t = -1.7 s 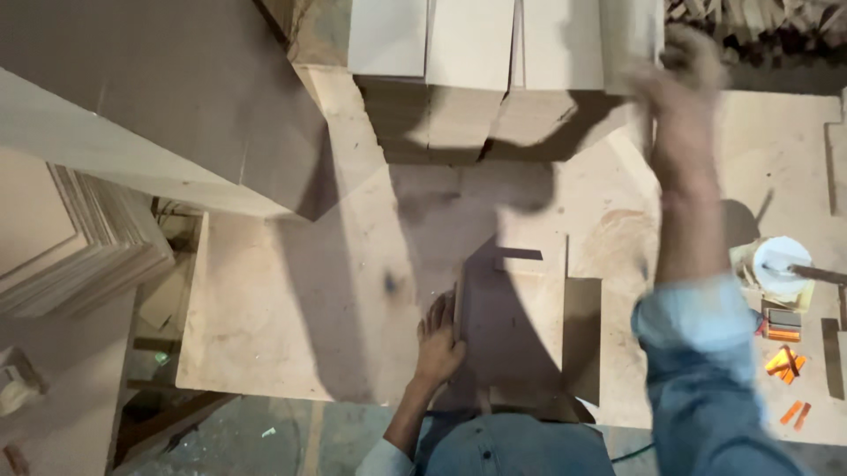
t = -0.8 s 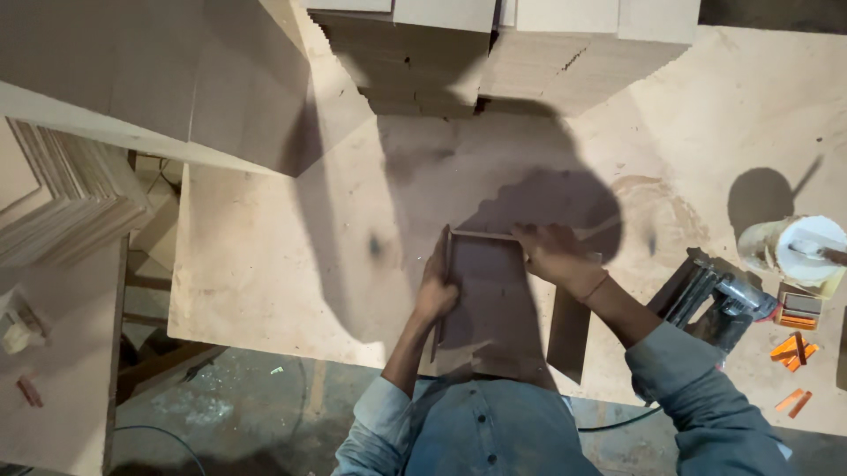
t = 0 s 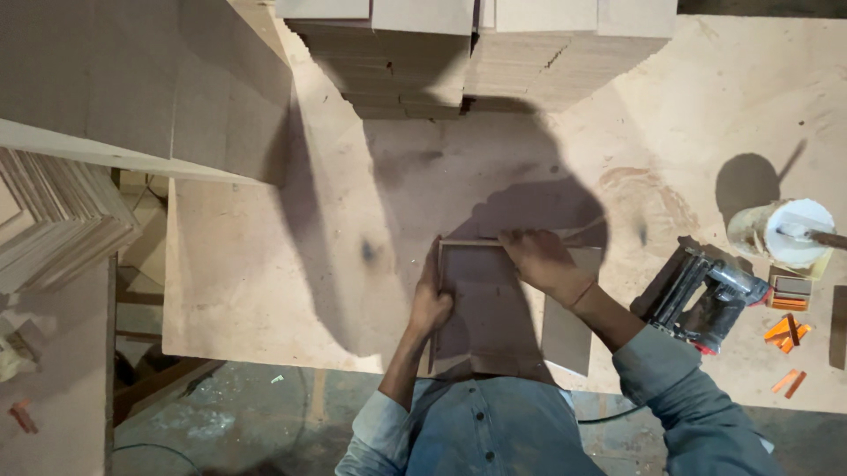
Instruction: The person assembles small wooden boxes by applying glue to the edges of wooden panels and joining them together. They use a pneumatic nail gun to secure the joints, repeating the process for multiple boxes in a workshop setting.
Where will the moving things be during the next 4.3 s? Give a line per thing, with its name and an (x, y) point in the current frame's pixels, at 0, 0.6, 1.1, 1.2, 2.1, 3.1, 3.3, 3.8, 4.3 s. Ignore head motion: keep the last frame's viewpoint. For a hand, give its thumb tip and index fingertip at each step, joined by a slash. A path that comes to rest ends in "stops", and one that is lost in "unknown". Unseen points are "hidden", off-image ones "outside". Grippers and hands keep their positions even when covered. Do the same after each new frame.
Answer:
wooden side panel: (569, 324) (573, 309) (547, 312) (550, 315) (565, 310) (562, 305) (562, 308) (561, 311) (558, 305)
left hand: (444, 296)/(437, 231) (437, 289)/(431, 232) (440, 283)/(431, 229) (442, 283)/(432, 228) (444, 282)/(437, 222) (445, 273)/(438, 212) (444, 267)/(436, 209) (444, 266)/(436, 213) (420, 252)/(399, 223)
right hand: (516, 258)/(499, 235) (564, 255)/(592, 231) (527, 278)/(555, 261) (548, 278)/(575, 251) (556, 288)/(566, 236) (545, 263)/(555, 232) (547, 264)/(565, 217) (541, 263)/(561, 219) outside

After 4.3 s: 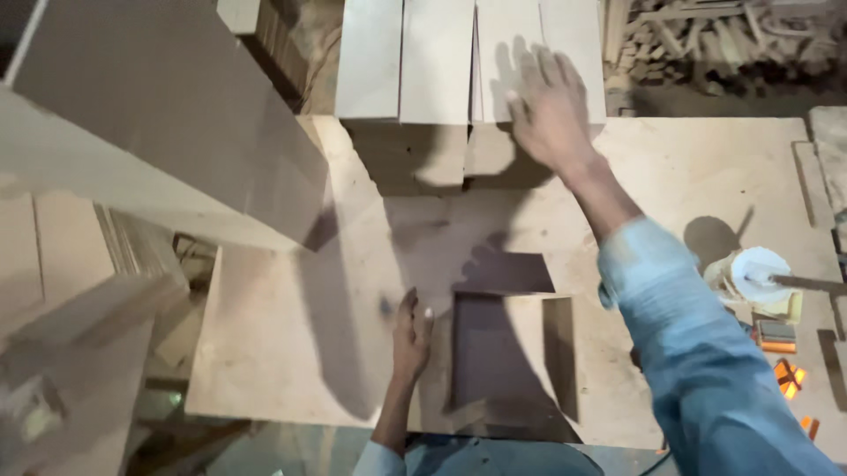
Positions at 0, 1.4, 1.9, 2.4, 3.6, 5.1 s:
wooden side panel: (453, 352) (440, 333) (436, 339) (435, 334) (437, 333) (456, 344)
wooden side panel: (572, 59) (504, 438) (501, 432) (495, 422) (490, 414) (482, 393)
left hand: (432, 308)/(412, 285) (409, 439)/(440, 403) (418, 422)/(435, 405) (415, 416)/(435, 399) (427, 407)/(430, 395) (529, 402)/(545, 365)
right hand: (510, 102)/(526, 56) (494, 432)/(487, 429) (490, 429)/(490, 427) (483, 417)/(490, 416) (455, 417)/(461, 404) (541, 423)/(561, 393)

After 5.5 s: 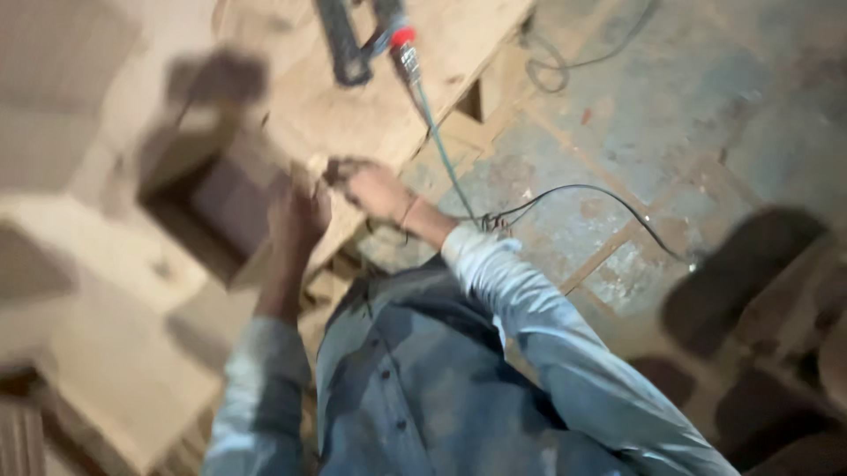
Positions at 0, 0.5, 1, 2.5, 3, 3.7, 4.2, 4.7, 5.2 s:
wooden side panel: (271, 251) (276, 241) hidden (311, 225) (324, 256) (307, 276) (300, 277) (302, 270) (297, 265)
pneumatic nail gun: (364, 26) (364, 26) (364, 26) (364, 26) (364, 26) (364, 26) (406, 79) (420, 195) (425, 197)
right hand: (331, 191)/(304, 176) (320, 181)/(308, 184) (425, 240)/(406, 232) (432, 250)/(428, 239) (351, 195)/(340, 189) (398, 28)/outside (422, 100)/(427, 92) (443, 211)/(438, 213) (445, 216)/(440, 216)

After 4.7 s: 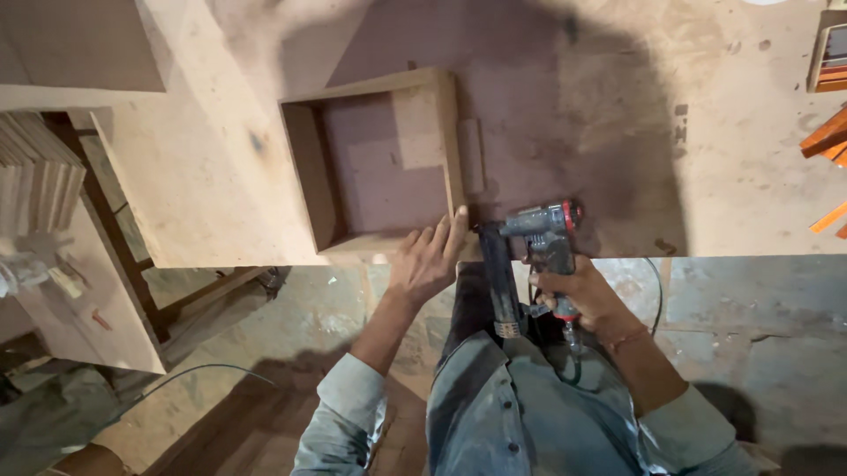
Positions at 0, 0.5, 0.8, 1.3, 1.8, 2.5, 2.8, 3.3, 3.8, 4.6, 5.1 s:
pneumatic nail gun: (529, 258) (531, 261) (530, 261) (529, 266) (530, 269) (533, 276) (535, 273) (552, 217) (520, 271) (526, 272) (524, 279)
left hand: (454, 239)/(458, 203) (464, 237)/(459, 204) (452, 240)/(456, 203) (453, 244)/(461, 208) (443, 245)/(451, 204) (448, 243)/(455, 202) (448, 242)/(456, 201) (442, 245)/(455, 223) (499, 246)/(491, 236) (500, 253)/(489, 247) (499, 263)/(489, 252)
right hand: (534, 280)/(527, 267) (531, 283)/(527, 269) (532, 285)/(529, 276) (530, 294)/(523, 273) (531, 298)/(528, 284) (532, 302)/(531, 294) (535, 299)/(541, 302) (551, 259)/(570, 238) (527, 301)/(518, 254) (535, 307)/(526, 258) (525, 317)/(519, 271)

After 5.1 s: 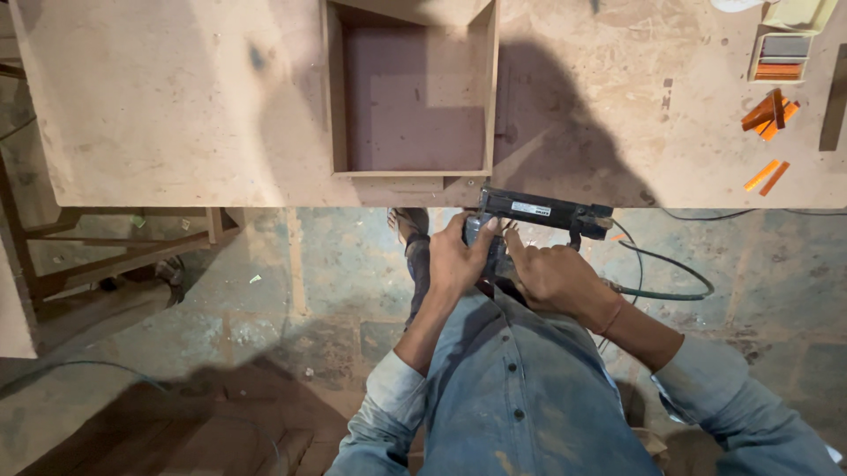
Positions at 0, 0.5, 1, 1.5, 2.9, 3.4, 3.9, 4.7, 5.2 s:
wooden side panel: (490, 83) (490, 83) (490, 83) (484, 119) (467, 148) (473, 132) (477, 124) (493, 115) (513, 127)
pneumatic nail gun: (529, 226) (532, 242) (583, 178) (535, 142) (525, 178) (521, 191) (532, 189) (560, 77) (555, 29)
left hand: (494, 221)/(477, 217) (491, 237)/(476, 228) (468, 90)/(459, 72) (468, 90)/(453, 81) (459, 164)/(421, 141) (457, 150)/(436, 133) (453, 141)/(436, 128) (493, 154)/(455, 114) (516, 164)/(489, 123)
right hand: (514, 275)/(512, 229) (526, 293)/(518, 241) (584, 214)/(604, 169) (544, 146)/(538, 142) (525, 192)/(524, 187) (524, 206)/(521, 199) (531, 204)/(525, 192) (570, 82)/(568, 79) (581, 0)/outside

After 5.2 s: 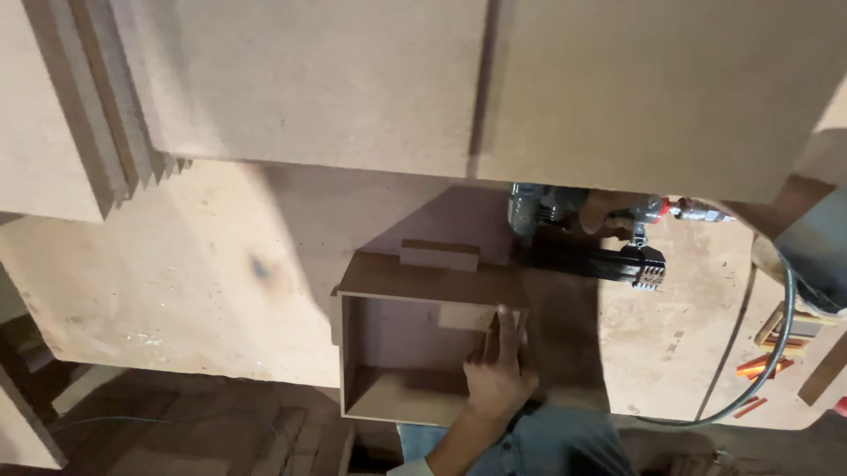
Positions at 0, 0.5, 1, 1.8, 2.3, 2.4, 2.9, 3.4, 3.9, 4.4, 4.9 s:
wooden side panel: (348, 350) (348, 350) (348, 350) (348, 350) (357, 343) (362, 339) (346, 341) (363, 337) (360, 344) (360, 345) (352, 344)
wooden side panel: (521, 350) (524, 350) (524, 351) (505, 358) stops
pneumatic nail gun: (580, 231) (590, 240) (600, 244) (603, 214) (608, 219) (603, 219) (491, 211) (470, 216) (450, 212) (481, 221) (491, 225)
left hand: (519, 335)/(498, 302) (521, 339)/(499, 303) (518, 339)/(500, 301) (511, 332)/(472, 296) (392, 288)/(378, 233) (402, 284)/(384, 238) (400, 277)/(395, 263) (414, 296)/(406, 296) (411, 306)/(406, 285) (413, 308)/(410, 290) (411, 302)/(401, 292)
right hand: (612, 221)/(598, 194) (620, 236)/(609, 208) (622, 252)/(617, 222) (620, 237)/(611, 191) (621, 245)/(631, 225) (612, 244)/(625, 225) (509, 236)/(520, 229) (478, 226)/(488, 216) (462, 212)/(446, 191) (493, 227)/(502, 212) (501, 235)/(507, 212)

